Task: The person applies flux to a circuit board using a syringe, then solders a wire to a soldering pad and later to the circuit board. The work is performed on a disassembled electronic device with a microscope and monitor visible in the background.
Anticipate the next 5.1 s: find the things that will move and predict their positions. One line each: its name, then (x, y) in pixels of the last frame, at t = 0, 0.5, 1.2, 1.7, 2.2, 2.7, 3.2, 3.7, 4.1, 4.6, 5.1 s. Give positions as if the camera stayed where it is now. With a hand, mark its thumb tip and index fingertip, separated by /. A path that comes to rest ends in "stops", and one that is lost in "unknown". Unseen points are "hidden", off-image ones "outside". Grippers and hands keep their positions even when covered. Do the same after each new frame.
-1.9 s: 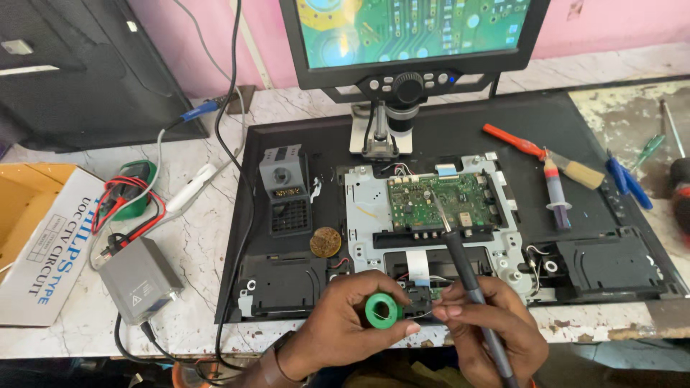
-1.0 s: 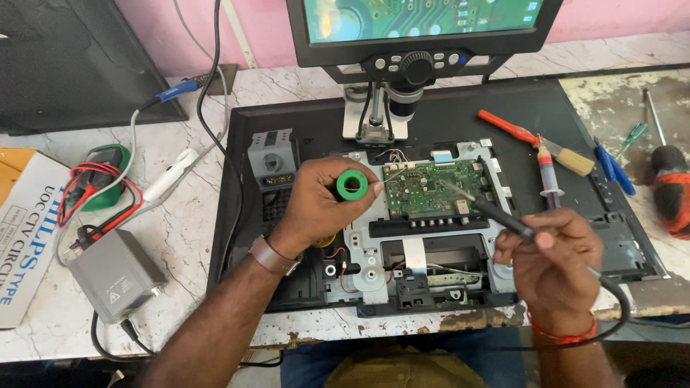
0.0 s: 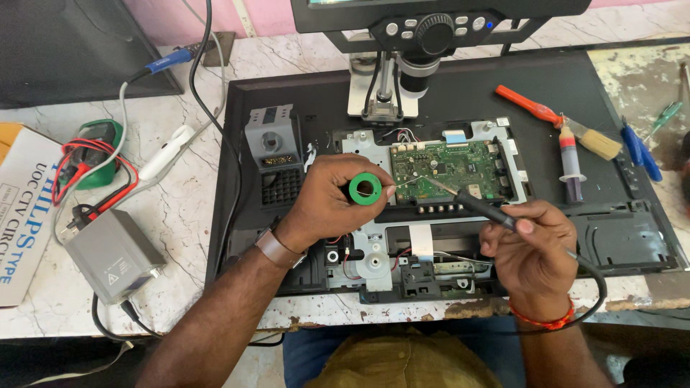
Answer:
green solder wire spool: (364, 189) (363, 190) (351, 184) (354, 187) (296, 164) (275, 181) (276, 185) stops
black and grey soldering iron: (498, 216) (495, 218) (487, 216) (485, 220) (499, 219) (488, 237) (503, 248) (504, 258) (487, 255) (446, 249) (428, 249)
short thin yellow wire: (365, 181) (365, 181) (365, 181) (365, 181) (365, 181) (365, 181) (365, 181) (341, 176) (319, 171) (288, 195) (293, 218)
left hand: (390, 194)/(389, 190) (389, 195)/(387, 191) (379, 188)/(376, 185) (380, 191)/(377, 189) (328, 169)/(322, 157) (302, 198)/(284, 168) (343, 184)/(338, 176) (362, 175)/(360, 173) (315, 175)/(308, 145) (287, 205)/(296, 183) (287, 215)/(291, 214)
right hand: (528, 223)/(510, 215) (523, 225)/(506, 217) (515, 225)/(499, 217) (510, 227)/(493, 219) (533, 235)/(519, 232) (518, 247)/(504, 244) (536, 262)/(520, 254) (535, 273)/(520, 263) (520, 265)/(503, 257) (470, 253)/(458, 246) (442, 251)/(432, 243)

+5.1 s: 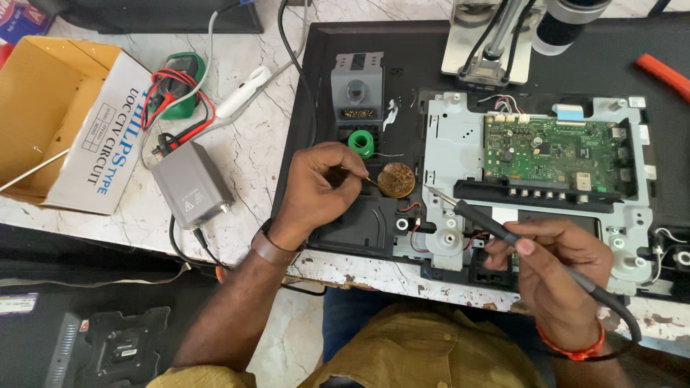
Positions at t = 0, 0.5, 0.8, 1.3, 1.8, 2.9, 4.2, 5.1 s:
black and grey soldering iron: (509, 237) (492, 236) (479, 235) (475, 231) (470, 237) (465, 241) stops
left hand: (358, 175)/(363, 174) (367, 181)/(374, 170) (367, 183)/(368, 176) (368, 188)/(365, 184) (370, 191)/(365, 191) stops
right hand: (526, 242)/(516, 231) (495, 235)/(489, 220) (477, 232)/(472, 218) (469, 226)/(465, 212) (456, 231)/(454, 216) (450, 233)/(447, 220) stops

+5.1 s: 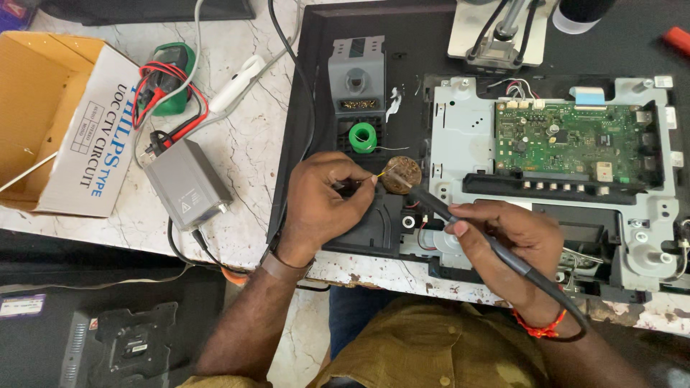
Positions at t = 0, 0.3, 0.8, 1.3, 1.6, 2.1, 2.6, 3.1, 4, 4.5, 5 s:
black and grey soldering iron: (472, 230) (476, 227) (487, 214) (487, 213) (488, 213) (487, 216) (473, 230) (473, 231) (473, 229) (471, 230) (467, 232)
right hand: (458, 224)/(458, 208) (464, 220)/(463, 206) (477, 208)/(474, 194) (476, 207)/(474, 192) (476, 207)/(474, 192) (476, 210)/(475, 196) (460, 224)/(460, 210) (461, 223)/(460, 209) (462, 221)/(459, 207) (458, 222)/(457, 207) (454, 224)/(454, 208)

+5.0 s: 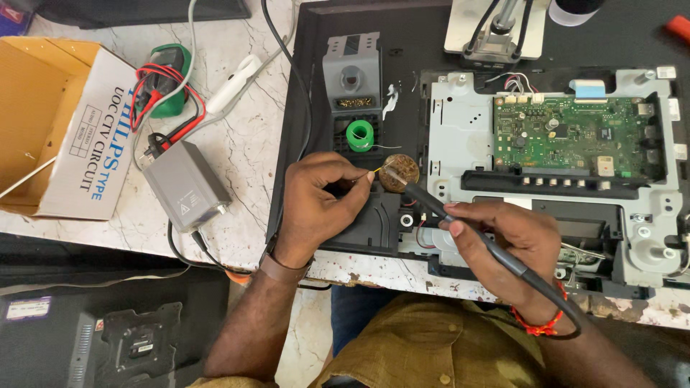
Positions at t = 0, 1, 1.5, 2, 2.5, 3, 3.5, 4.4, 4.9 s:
black and grey soldering iron: (468, 228) (470, 225) (472, 226) (489, 212) (473, 220) (476, 217) (471, 222) (483, 231) (470, 236)
short thin yellow wire: (375, 170) (374, 169) (375, 169) (373, 167) (375, 166) (374, 167) (374, 169) (365, 162) (362, 153)
left hand: (369, 175)/(367, 175) (367, 174)/(364, 176) (367, 174)/(364, 174) (366, 171)/(364, 169) (366, 171)/(366, 168) (365, 172)/(364, 169) (366, 174)/(366, 170) (357, 168)/(356, 166) (355, 159)/(353, 160)
right hand: (455, 221)/(455, 205) (457, 218)/(457, 203) (458, 219)/(458, 202) (474, 206)/(472, 190) (456, 212)/(455, 198) (460, 208)/(460, 193) (454, 213)/(457, 198) (466, 224)/(471, 208) (453, 226)/(453, 208)

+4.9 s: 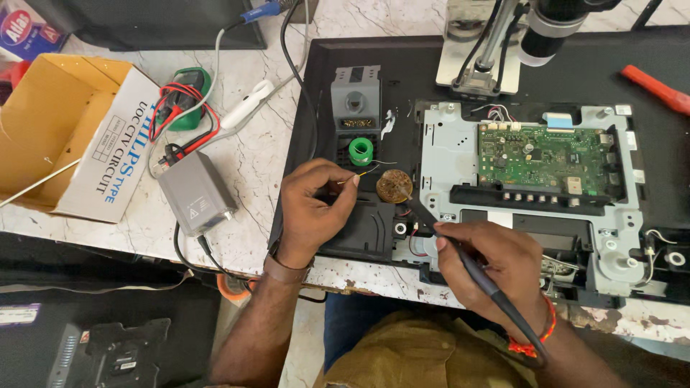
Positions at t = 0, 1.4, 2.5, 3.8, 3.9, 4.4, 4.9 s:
black and grey soldering iron: (458, 252) (463, 152) (488, 206) (480, 209) (480, 209) (568, 207) (665, 154)
short thin yellow wire: (362, 174) (350, 150) (340, 152) (337, 157) (337, 157) (353, 154) (485, 114)
left hand: (355, 178)/(354, 179) (342, 150)/(338, 159) (332, 155)/(332, 163) (330, 159)/(329, 167) (330, 159)/(329, 166) (349, 152)/(346, 155) (483, 112)/(472, 112)
right hand: (443, 242)/(444, 226) (431, 139)/(424, 137) (473, 197)/(465, 185) (465, 201)/(459, 189) (465, 201)/(459, 189) (574, 205)/(560, 190) (661, 156)/(654, 143)

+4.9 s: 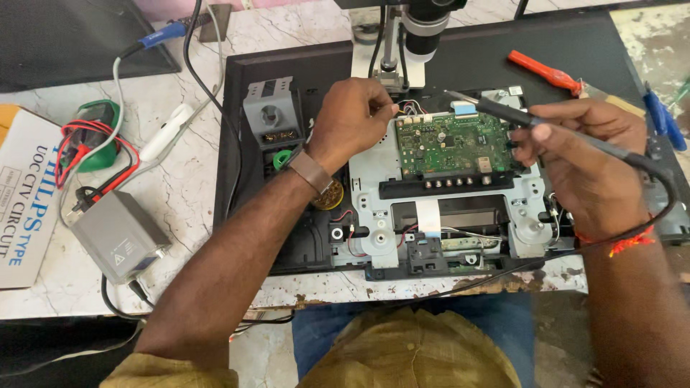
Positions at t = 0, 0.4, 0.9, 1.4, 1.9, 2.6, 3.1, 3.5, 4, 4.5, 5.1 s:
black and grey soldering iron: (544, 125) (522, 132) (514, 129) (507, 125) (504, 130) (507, 128) (508, 131) (509, 131) (505, 133) (500, 129) (496, 128)
short thin yellow wire: (400, 110) (392, 127) (396, 130) (395, 132) (395, 132) (394, 132) (395, 135) (394, 136) stops
left hand: (397, 108)/(388, 109) (392, 125)/(384, 127) (392, 133)/(384, 136) (388, 137)/(382, 141) (387, 138)/(379, 142) (386, 138)/(379, 144) (386, 140)/(379, 145) (385, 141)/(379, 147) (383, 140)/(378, 143) stops
right hand: (542, 127)/(535, 117) (517, 129)/(511, 120) (508, 125)/(500, 119) (499, 125)/(489, 117) (495, 131)/(486, 120) (502, 128)/(493, 120) (504, 129)/(497, 126) (505, 131)/(496, 127) (501, 132)/(490, 124) (497, 128)/(485, 123) (496, 126)/(483, 121)

